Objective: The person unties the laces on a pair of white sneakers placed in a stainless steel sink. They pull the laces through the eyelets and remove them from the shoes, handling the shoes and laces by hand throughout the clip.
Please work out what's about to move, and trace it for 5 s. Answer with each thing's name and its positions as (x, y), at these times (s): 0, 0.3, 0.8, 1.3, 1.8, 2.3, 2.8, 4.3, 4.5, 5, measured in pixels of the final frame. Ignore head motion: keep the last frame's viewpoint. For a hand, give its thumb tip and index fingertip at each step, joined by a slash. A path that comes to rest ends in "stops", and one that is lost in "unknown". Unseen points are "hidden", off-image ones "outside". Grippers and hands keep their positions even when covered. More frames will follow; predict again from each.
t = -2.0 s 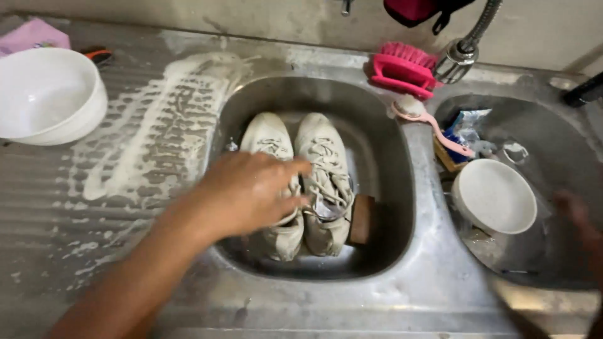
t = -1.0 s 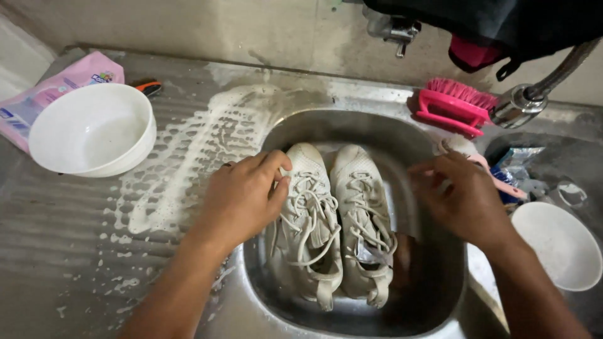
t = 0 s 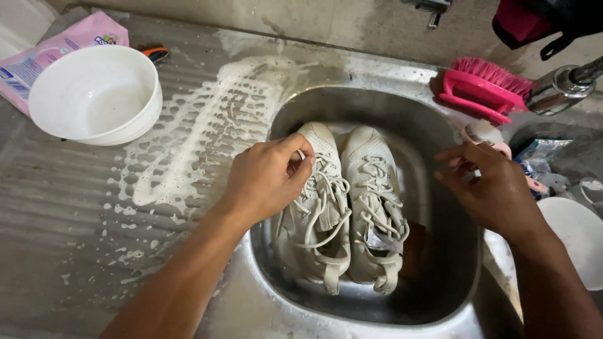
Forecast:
left hand: (309, 160)/(310, 163) (309, 160)/(311, 163) (309, 162)/(311, 164) (310, 167)/(311, 162) (315, 185)/(322, 164) (309, 184)/(317, 180) (309, 181)/(317, 179) (326, 191)/(325, 179) (326, 186)/(326, 181) (331, 207)/(328, 187)
right hand: (443, 177)/(439, 159) (443, 176)/(438, 158) (437, 178)/(434, 160) (356, 238)/(340, 217) (354, 222)/(355, 219) (343, 239)/(344, 239) (353, 234)/(344, 222) (408, 174)/(422, 163) (349, 221)/(347, 197) (347, 204)/(344, 199)

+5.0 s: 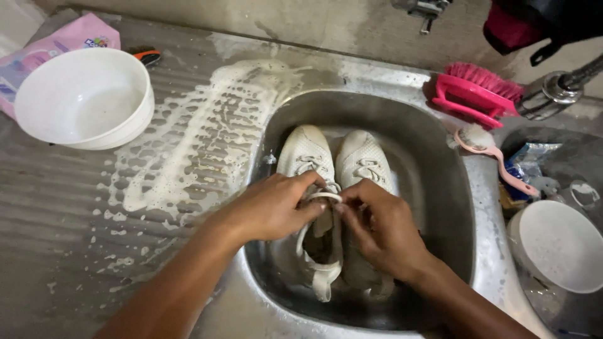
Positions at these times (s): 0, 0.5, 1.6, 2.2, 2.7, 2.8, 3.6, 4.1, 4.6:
white sneaker: (311, 211) (317, 216) (309, 211) (319, 214) stops
white sneaker: (366, 185) (366, 185) (366, 185) (366, 185) (366, 185) (366, 185) (366, 185) (366, 185) (380, 209)
left hand: (328, 210)/(325, 189) (327, 217)/(318, 211) (293, 135)/(296, 130) (335, 245)/(334, 212) (327, 242)/(320, 216) (325, 240)/(321, 213) (325, 238)/(321, 211) (315, 238)/(307, 217) (317, 222)/(310, 214)
right hand: (343, 206)/(340, 201) (341, 187)/(334, 182) (340, 217)/(337, 206) (341, 217)/(346, 214) (372, 195)/(376, 182) (344, 217)/(344, 196) (353, 204)/(356, 187) (364, 218)/(371, 214) (383, 293)/(392, 246)

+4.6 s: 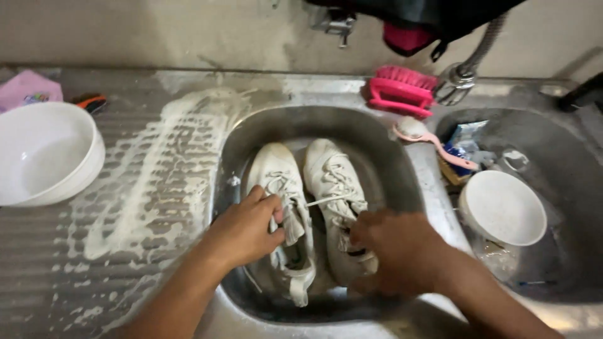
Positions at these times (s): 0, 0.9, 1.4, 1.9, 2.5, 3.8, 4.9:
white sneaker: (340, 207) outside outside outside hidden hidden hidden
left hand: (284, 231)/(276, 225) (277, 233)/(271, 223) (272, 234)/(269, 224) (282, 232)/(276, 219) (286, 235)/(265, 204) (277, 219)/(272, 198) (271, 221)/(284, 199)

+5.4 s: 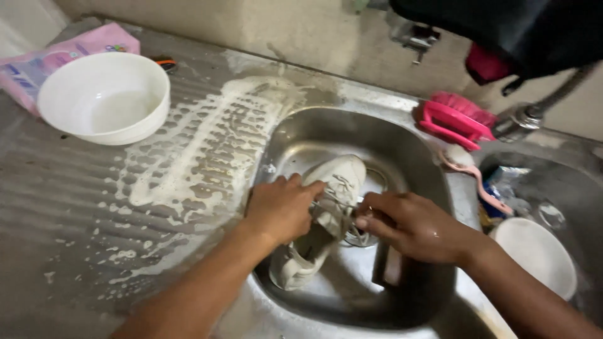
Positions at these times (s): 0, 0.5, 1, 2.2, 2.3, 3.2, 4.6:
white sneaker: (320, 220) (322, 220) (324, 223) (315, 226) (319, 226) (319, 242) (336, 229)
left hand: (307, 214)/(317, 194) (306, 213)/(319, 192) (307, 215)/(319, 201) (319, 207)/(319, 195) (317, 210)/(322, 201) (308, 234)/(323, 195) (322, 214)/(314, 209)
right hand: (363, 226)/(362, 220) (400, 276)/(409, 265) (442, 248)/(441, 258) unknown

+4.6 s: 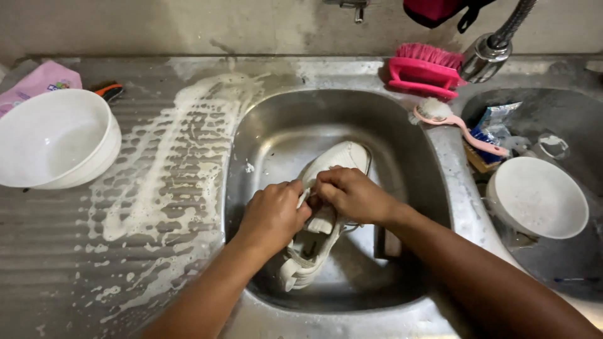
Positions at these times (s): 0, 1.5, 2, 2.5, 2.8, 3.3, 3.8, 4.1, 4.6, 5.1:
white sneaker: (322, 215) (358, 184) (353, 169) (338, 194) (314, 204) stops
right hand: (316, 188)/(321, 202) (326, 211)/(323, 198) (323, 196)/(314, 192) (325, 189)/(315, 194) (327, 165)/(325, 172) (315, 199)/(319, 195) (319, 203)/(315, 195) stops

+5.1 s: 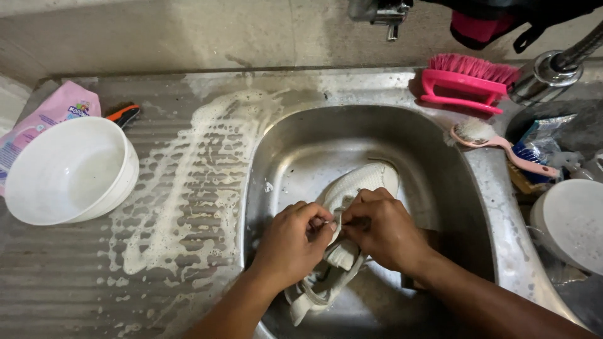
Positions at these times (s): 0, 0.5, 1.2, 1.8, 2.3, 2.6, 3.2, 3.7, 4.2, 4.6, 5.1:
left hand: (331, 226)/(331, 224) (317, 224)/(312, 227) (325, 219)/(320, 224) (329, 217)/(324, 222) (333, 242)/(327, 222) (331, 244)/(328, 229) (331, 244)/(324, 234) (332, 243)/(328, 224) (334, 224)/(334, 220) (333, 228)/(332, 216) (330, 225)/(330, 220)
right hand: (347, 228)/(343, 227) (344, 231)/(345, 227) (340, 227)/(342, 223) (343, 220)/(347, 226) (347, 227)/(348, 211) (345, 232)/(342, 215) (339, 221)/(339, 223) (341, 212)/(343, 215) (339, 211)/(340, 215) (340, 208)/(341, 210) (339, 205)/(339, 208)

